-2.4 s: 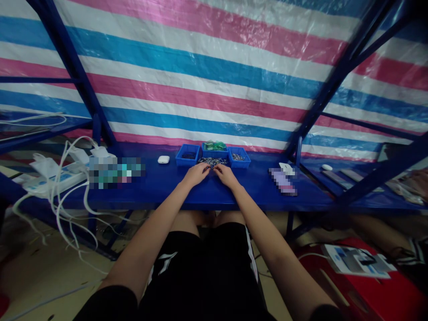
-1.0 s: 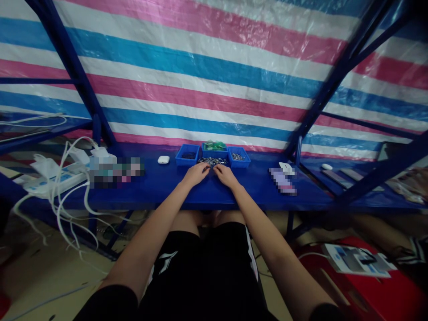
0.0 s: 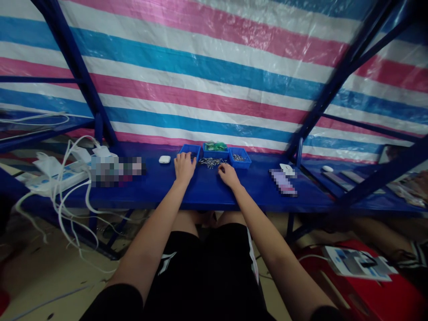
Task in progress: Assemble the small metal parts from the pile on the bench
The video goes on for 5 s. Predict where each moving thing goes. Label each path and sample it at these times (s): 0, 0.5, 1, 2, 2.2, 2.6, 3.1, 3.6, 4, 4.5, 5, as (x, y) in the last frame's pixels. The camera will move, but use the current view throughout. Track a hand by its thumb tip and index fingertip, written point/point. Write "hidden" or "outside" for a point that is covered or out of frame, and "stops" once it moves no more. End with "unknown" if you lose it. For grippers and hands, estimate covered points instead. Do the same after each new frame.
left hand: (196, 158)/(193, 155) (205, 171)/(207, 169) (205, 171)/(206, 168) (205, 171)/(206, 171) (204, 171)/(206, 172) (204, 172)/(206, 170) (205, 171)/(206, 169) (208, 172)/(208, 168) (209, 173)/(210, 171) stops
right hand: (220, 171)/(217, 169) (210, 174)/(208, 171) (212, 172)/(211, 167) (223, 170)/(221, 170) (223, 170)/(222, 168) (226, 168)/(225, 168) (229, 164)/(227, 164) (218, 168)/(216, 169) (217, 169)/(215, 171) (220, 169)/(219, 170) (214, 172)/(214, 169)

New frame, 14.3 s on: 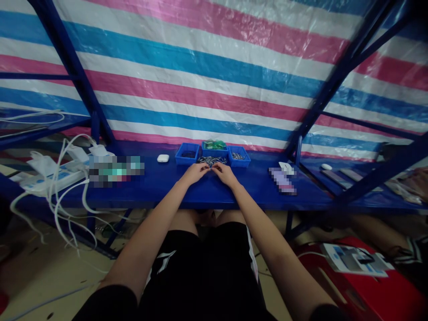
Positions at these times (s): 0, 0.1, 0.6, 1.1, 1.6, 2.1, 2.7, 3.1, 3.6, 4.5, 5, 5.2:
right hand: (212, 168)/(211, 169) (213, 168)/(212, 169) (216, 166)/(214, 168) (215, 167)/(213, 168) (216, 165)/(215, 167) (216, 169)/(215, 163) (221, 169)/(219, 168) (222, 168)/(220, 166) (225, 168)/(223, 167) (212, 171)/(208, 169) stops

